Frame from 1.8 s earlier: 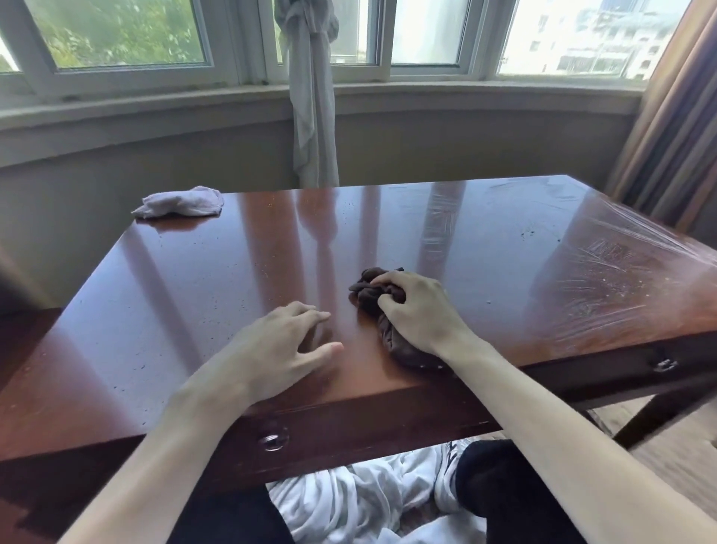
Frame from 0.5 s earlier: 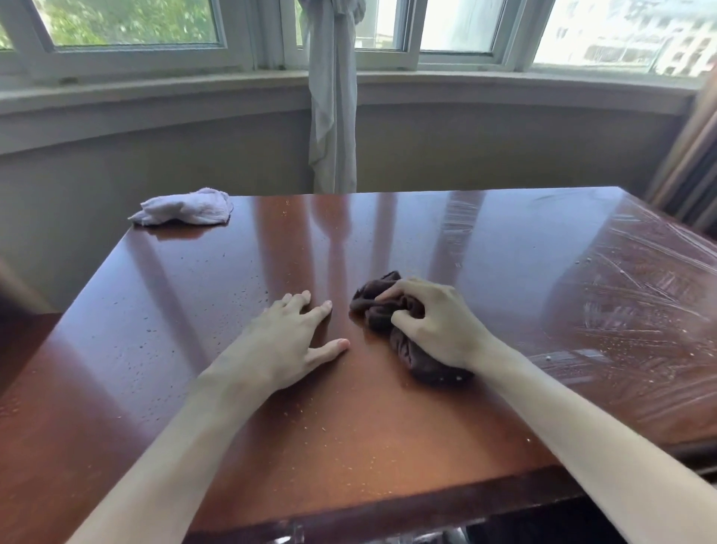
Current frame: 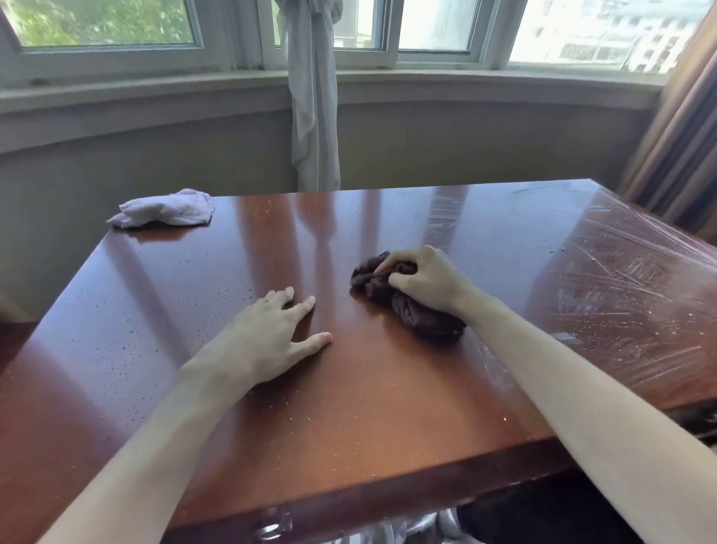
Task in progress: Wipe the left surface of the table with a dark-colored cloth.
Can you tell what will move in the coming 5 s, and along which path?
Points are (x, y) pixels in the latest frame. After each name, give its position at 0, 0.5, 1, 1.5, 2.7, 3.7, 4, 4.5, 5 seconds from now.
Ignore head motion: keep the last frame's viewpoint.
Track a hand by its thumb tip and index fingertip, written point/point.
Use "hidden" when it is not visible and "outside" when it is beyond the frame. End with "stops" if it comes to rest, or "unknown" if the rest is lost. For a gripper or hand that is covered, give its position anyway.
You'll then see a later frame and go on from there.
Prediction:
dark brown cloth: (403, 297) (395, 307) (367, 272) (360, 263) (401, 396) (415, 292) (392, 223) (406, 271) (416, 310)
left hand: (329, 335)/(313, 293) (330, 333)/(313, 292) (330, 333)/(313, 291) (330, 334)/(315, 292) (341, 401)/(330, 358) (364, 268)/(345, 254) (361, 277)/(347, 251) stops
right hand: (396, 281)/(377, 276) (385, 282)/(371, 267) (361, 254)/(345, 250) (358, 244)/(349, 238) (398, 377)/(376, 370) (409, 268)/(398, 265) (394, 203)/(385, 211) (400, 249)/(387, 250) (406, 286)/(393, 278)

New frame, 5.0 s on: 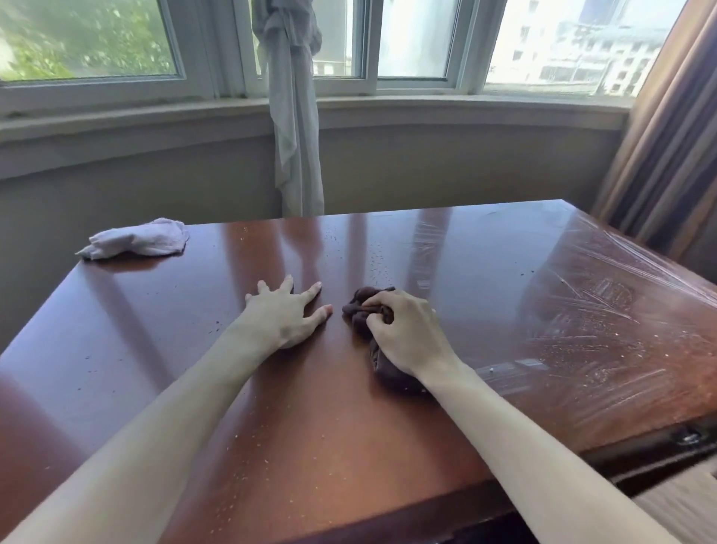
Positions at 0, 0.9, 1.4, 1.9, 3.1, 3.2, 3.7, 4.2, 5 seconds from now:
dark brown cloth: (384, 339) (374, 273) (381, 356) (364, 230) (327, 375) (318, 416) (280, 335) (228, 277) (381, 319)
left hand: (330, 309)/(319, 283) (329, 307)/(319, 280) (330, 309)/(317, 283) (332, 304)/(325, 276) (229, 364)/(241, 352) (258, 350)/(268, 342) (208, 315)/(208, 301) (210, 318)/(200, 306) (349, 288)/(335, 266)
right hand: (373, 315)/(362, 306) (370, 254)/(357, 255) (370, 330)/(357, 323) (364, 212)/(356, 218) (315, 352)/(300, 348) (307, 395)/(283, 393) (269, 310)/(255, 309) (218, 262)/(209, 263) (369, 304)/(355, 287)

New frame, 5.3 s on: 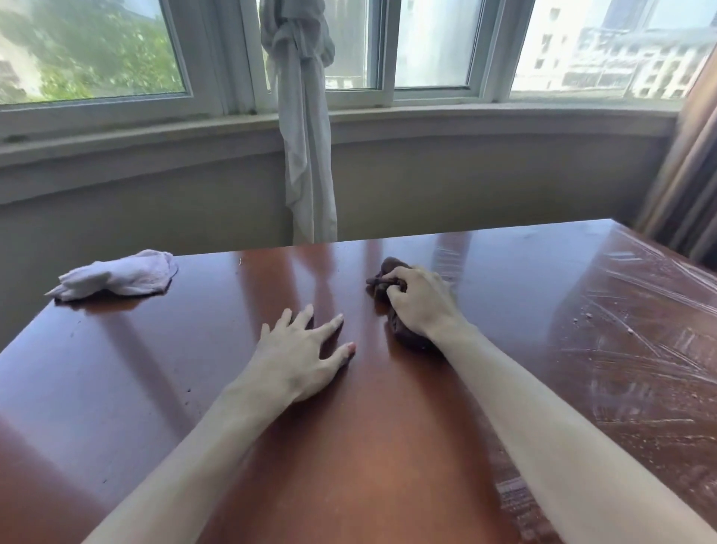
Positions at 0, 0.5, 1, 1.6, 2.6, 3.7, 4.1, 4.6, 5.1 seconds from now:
dark brown cloth: (400, 305) (394, 256) (407, 394) (396, 260) (409, 408) (413, 399) (407, 352) (393, 247) (339, 442)
left hand: (352, 346)/(341, 313) (350, 341)/(343, 309) (352, 342)/(341, 311) (346, 350)/(348, 307) (354, 345)/(343, 311) (355, 343)/(345, 309) (353, 346)/(345, 310) (352, 344)/(345, 306) (311, 327)/(316, 315)
right hand: (394, 287)/(381, 281) (394, 242)/(385, 242) (392, 377)/(380, 351) (399, 242)/(396, 252) (406, 374)/(390, 376) (413, 369)/(397, 374) (407, 320)/(395, 326) (398, 231)/(395, 243) (332, 406)/(320, 411)

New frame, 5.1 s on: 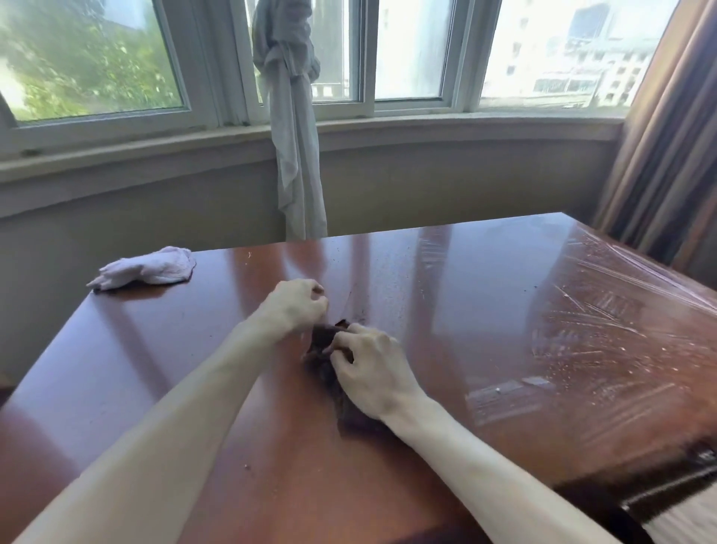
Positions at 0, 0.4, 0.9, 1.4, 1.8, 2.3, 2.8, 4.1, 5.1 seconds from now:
dark brown cloth: (345, 379) (384, 340) (394, 261) (414, 380) (413, 356) (403, 269) (448, 395) (414, 330) (395, 270)
left hand: (317, 300)/(320, 292) (321, 341)/(308, 314) (327, 346)/(316, 314) (339, 341)/(319, 327) (369, 375)/(358, 338) (370, 370)/(362, 334) (371, 375)/(357, 338) (368, 370)/(359, 336) (340, 320)/(335, 316)
right hand: (339, 352)/(329, 359) (382, 317)/(370, 323) (397, 244)/(394, 255) (410, 354)/(396, 359) (411, 329)/(397, 333) (405, 252)/(399, 260) (444, 365)/(426, 368) (414, 309)/(401, 313) (395, 253)/(388, 256)

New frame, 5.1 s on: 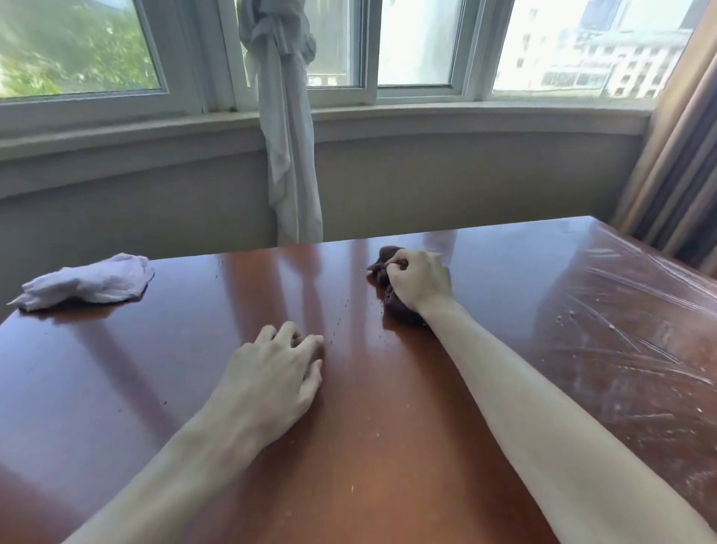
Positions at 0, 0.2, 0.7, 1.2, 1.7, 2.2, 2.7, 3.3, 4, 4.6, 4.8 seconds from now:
dark brown cloth: (395, 287) (389, 247) (409, 317) (427, 378) (405, 246) (425, 330) (436, 383) (413, 247) (457, 425) (414, 258) (413, 242)
left hand: (320, 362)/(318, 349) (313, 326)/(309, 307) (310, 329)/(304, 305) (308, 332)/(303, 308) (314, 327)/(312, 299) (310, 329)/(305, 304) (356, 345)/(329, 307) (358, 340)/(336, 301) (381, 374)/(374, 322) (380, 383)/(385, 322) (381, 381)/(385, 323)
right hand: (396, 266)/(387, 270) (391, 232)/(383, 234) (408, 297)/(393, 297) (423, 349)/(405, 348) (409, 230)/(403, 239) (423, 311)/(406, 307) (427, 358)/(410, 341) (417, 230)/(409, 237) (450, 390)/(428, 382) (417, 238)/(408, 244) (416, 227)/(407, 234)

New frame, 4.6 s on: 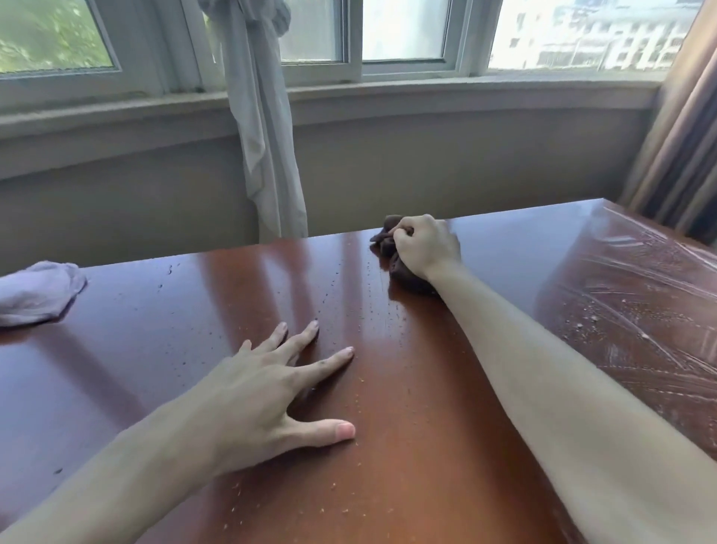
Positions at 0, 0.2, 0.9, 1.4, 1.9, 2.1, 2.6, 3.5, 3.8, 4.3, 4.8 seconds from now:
dark brown cloth: (402, 257) (401, 237) (457, 508) (408, 269) (412, 277) (438, 361) (448, 402) (437, 323) (497, 500) (425, 263) (424, 275)
left hand: (352, 436)/(361, 347) (353, 432)/(361, 347) (372, 459)/(356, 351) (359, 441)/(360, 347) (357, 426)/(358, 341) (366, 435)/(358, 341) (367, 447)/(360, 347) (363, 426)/(358, 339) (365, 395)/(356, 346) (375, 399)/(375, 342) (373, 392)/(372, 337)
right hand: (404, 232)/(395, 240) (403, 219)/(394, 227) (460, 457)/(433, 462) (417, 244)/(406, 257) (420, 253)/(405, 265) (441, 326)/(425, 340) (456, 359)/(436, 370) (441, 294)/(425, 305) (491, 453)/(463, 461) (430, 240)/(425, 256) (427, 253)/(415, 265)

